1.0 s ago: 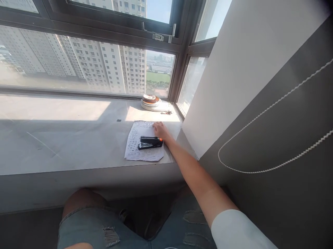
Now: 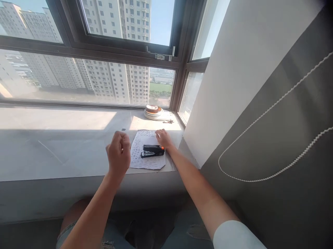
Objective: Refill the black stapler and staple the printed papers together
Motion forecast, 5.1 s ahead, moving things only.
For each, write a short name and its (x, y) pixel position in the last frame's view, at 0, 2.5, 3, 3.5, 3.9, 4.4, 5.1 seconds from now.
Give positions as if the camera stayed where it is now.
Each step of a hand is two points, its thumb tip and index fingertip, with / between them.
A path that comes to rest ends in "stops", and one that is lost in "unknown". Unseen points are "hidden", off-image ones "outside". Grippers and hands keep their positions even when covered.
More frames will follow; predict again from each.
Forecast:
black stapler: (153, 151) (165, 144) (165, 144) (165, 145) (165, 144) (168, 144) (175, 143)
left hand: (127, 139)/(130, 140) (135, 150)/(134, 146) (135, 150)/(134, 146) (135, 151)/(135, 147) (135, 151)/(134, 147) (135, 150)/(136, 140) (135, 150)/(136, 135)
right hand: (157, 134)/(154, 134) (163, 138)/(161, 141) (163, 138)/(162, 141) (164, 138)/(162, 141) (164, 138)/(161, 142) (161, 138)/(161, 142) (160, 141)/(161, 143)

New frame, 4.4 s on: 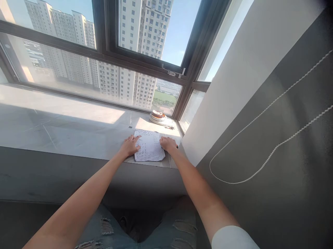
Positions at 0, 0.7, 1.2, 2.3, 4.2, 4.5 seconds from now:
black stapler: (168, 145) (174, 146) (167, 145) (149, 141) (141, 143) (152, 141)
left hand: (139, 145)/(141, 137) (139, 145)/(143, 132) (139, 145)/(140, 141) (140, 145)/(140, 137) (135, 135)/(137, 138) (137, 137)/(139, 137)
right hand: (163, 139)/(162, 143) (161, 141)/(161, 143) (168, 134)/(167, 140) (149, 145)/(150, 141) (147, 146)/(139, 144) (154, 144)/(154, 140)

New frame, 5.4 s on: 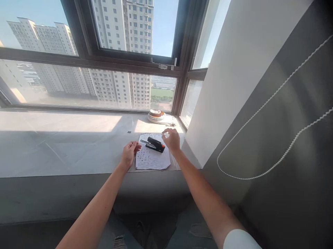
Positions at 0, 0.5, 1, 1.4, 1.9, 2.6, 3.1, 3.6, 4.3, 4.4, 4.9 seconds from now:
black stapler: (155, 145) (155, 145) (155, 145) (155, 145) (155, 143) (153, 147) (153, 149) (153, 148) (153, 155) (152, 154) (156, 151)
small strip of staples: (129, 132) (129, 132) (130, 135) (131, 138) (133, 142) (138, 144) hidden hidden hidden hidden hidden
left hand: (138, 140)/(138, 143) (134, 140)/(135, 140) (131, 136)/(134, 131) (130, 137)/(132, 138) (133, 144)/(133, 146) (138, 145)/(140, 144) (145, 149)/(145, 147) (145, 150)/(145, 149) (148, 159)/(149, 151) (149, 159)/(149, 151) (147, 152)/(146, 145)
right hand: (163, 135)/(162, 134) (173, 133)/(172, 132) (173, 137)/(172, 136) (171, 138)/(171, 138) (155, 146)/(155, 140) (156, 150)/(154, 145) (156, 151)/(154, 145) (156, 150)/(154, 144) (157, 154)/(153, 149) (157, 155)/(153, 150) (155, 152)/(155, 147)

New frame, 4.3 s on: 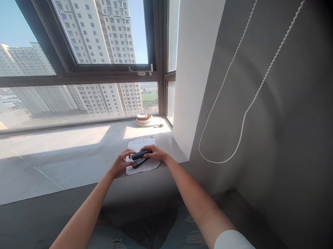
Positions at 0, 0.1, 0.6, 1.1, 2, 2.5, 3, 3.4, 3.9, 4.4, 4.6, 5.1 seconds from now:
black stapler: (141, 157) (140, 156) (144, 153) (156, 152) (117, 162) (117, 162) (117, 162) (117, 162) (117, 162) (117, 162) (117, 162) (153, 136)
printed papers: (143, 156) (143, 156) (143, 156) (143, 156) (137, 159) (113, 164) (113, 163) (113, 162) (135, 154) (133, 145) stops
left hand: (137, 161)/(137, 154) (137, 161)/(137, 154) (136, 156)/(135, 149) (128, 151)/(130, 149) (80, 160)/(83, 158) (80, 160)/(83, 159) (82, 162)/(84, 161) (83, 162)/(84, 161) (87, 159)/(89, 158) (133, 136)/(136, 136) stops
right hand: (143, 155)/(141, 152) (143, 156)/(140, 153) (143, 154)/(143, 149) (156, 151)/(156, 148) (134, 142)/(135, 137) (114, 145)/(117, 140) (115, 145)/(116, 141) (115, 145)/(117, 142) (137, 141)/(137, 139) (142, 134)/(141, 134) (137, 139)/(137, 140) (147, 133)/(148, 132)

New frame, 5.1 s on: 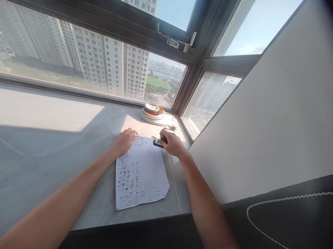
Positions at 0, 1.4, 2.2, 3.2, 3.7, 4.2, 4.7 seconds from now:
black stapler: (161, 141) (161, 147) (162, 147) (163, 147) (163, 147) (166, 147) (171, 147)
left hand: (134, 138)/(138, 136) (149, 160)/(158, 156) (150, 158)/(157, 157) (151, 159)/(160, 156) (152, 159)/(160, 155) (152, 160)/(157, 159) (151, 160)/(155, 160)
right hand: (159, 141)/(160, 140) (159, 138)/(162, 148) (160, 137)/(161, 147) (157, 139)/(160, 147) (157, 140)/(158, 147) stops

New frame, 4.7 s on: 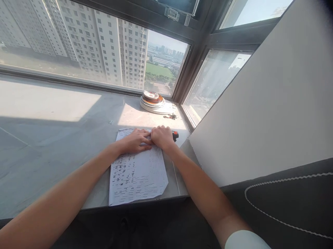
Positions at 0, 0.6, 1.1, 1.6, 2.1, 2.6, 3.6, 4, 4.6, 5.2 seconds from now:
black stapler: (172, 136) (167, 132) (148, 132) (147, 133) (148, 134) (148, 135) (146, 134) (145, 125) (149, 133) (146, 141)
left hand: (151, 147)/(155, 148) (150, 146)/(157, 138) (131, 122)/(137, 122) (138, 122)/(142, 124) (138, 122)/(141, 125) (139, 122)/(142, 126) (130, 115)/(136, 122) (129, 113)/(136, 118) (132, 116)/(134, 116) (145, 127)/(146, 119)
right hand: (155, 132)/(156, 135) (164, 136)/(169, 133) (145, 132)/(150, 132) (146, 127)/(150, 133) (143, 131)/(145, 133) (154, 119)/(149, 132) (145, 137)/(145, 136) (150, 128)/(139, 126) (152, 135)/(148, 130) (146, 127)/(146, 123)

